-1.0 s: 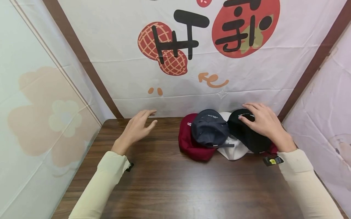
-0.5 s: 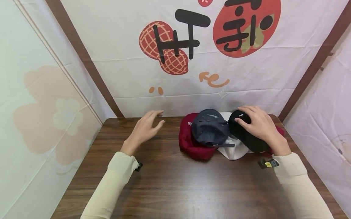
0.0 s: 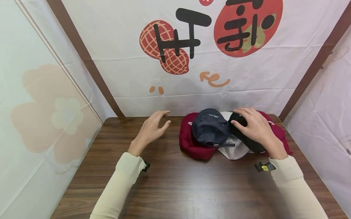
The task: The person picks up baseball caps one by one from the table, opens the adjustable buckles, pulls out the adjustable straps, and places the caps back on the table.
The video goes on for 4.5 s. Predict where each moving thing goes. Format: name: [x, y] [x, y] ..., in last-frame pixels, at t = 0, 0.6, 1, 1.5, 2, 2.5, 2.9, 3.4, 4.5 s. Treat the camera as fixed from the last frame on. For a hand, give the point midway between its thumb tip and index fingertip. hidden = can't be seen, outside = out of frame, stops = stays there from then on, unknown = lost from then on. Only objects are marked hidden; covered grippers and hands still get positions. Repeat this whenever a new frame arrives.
left hand: [163, 117] [171, 118] [177, 120] [185, 123] [190, 124] [192, 128] [191, 127] [192, 124] [191, 119]
right hand: [226, 117] [221, 120] [219, 124] [216, 128] [214, 130] [214, 131] [214, 131] [216, 128] [217, 122]

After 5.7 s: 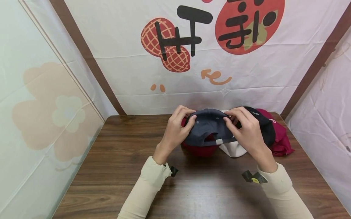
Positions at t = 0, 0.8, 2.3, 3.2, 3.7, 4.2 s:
blue-gray baseball cap: [209, 128] [208, 130] [200, 131] [200, 130] [200, 139] [201, 145]
left hand: [188, 115] [185, 117] [179, 116] [176, 114] [179, 117] [180, 120]
right hand: [217, 116] [217, 120] [206, 134] [212, 132] stops

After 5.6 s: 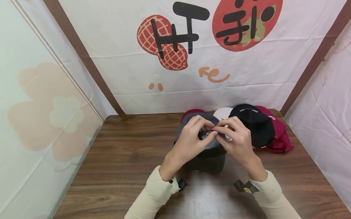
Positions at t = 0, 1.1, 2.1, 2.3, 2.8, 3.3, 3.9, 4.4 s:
blue-gray baseball cap: [201, 144] [201, 145] [207, 156] stops
left hand: [207, 131] [203, 130] [201, 130] [201, 130] [200, 129] [195, 125] [200, 132] [198, 131]

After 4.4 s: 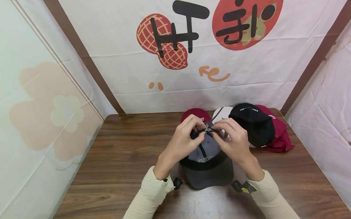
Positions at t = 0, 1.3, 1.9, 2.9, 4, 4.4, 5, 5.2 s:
blue-gray baseball cap: [206, 156] [207, 156] [207, 156] [203, 160] [208, 167] [209, 167] [206, 164] [206, 164]

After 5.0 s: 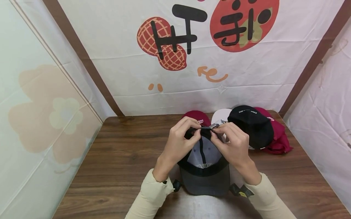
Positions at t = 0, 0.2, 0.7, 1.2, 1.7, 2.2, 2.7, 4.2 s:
left hand: [193, 129] [191, 129] [189, 128] [188, 129] [185, 127] [187, 128] [189, 131] [191, 130]
right hand: [206, 131] [206, 131] [207, 130] [209, 130] [211, 127] [212, 127] [211, 126] [206, 130]

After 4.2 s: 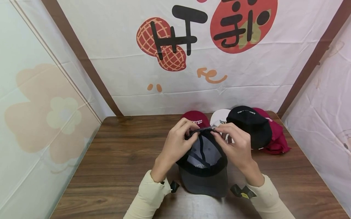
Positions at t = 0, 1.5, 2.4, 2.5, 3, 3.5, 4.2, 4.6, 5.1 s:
blue-gray baseball cap: [202, 160] [193, 154] [185, 149] [182, 150] [181, 153] [178, 149] [171, 142] [166, 136] [159, 129]
left hand: [191, 131] [172, 123] [162, 119] [161, 120] [158, 122] [150, 123] [140, 126] [134, 126] [128, 126]
right hand: [206, 131] [200, 138] [199, 144] [198, 144] [197, 151] [195, 150] [189, 143] [185, 138] [178, 129]

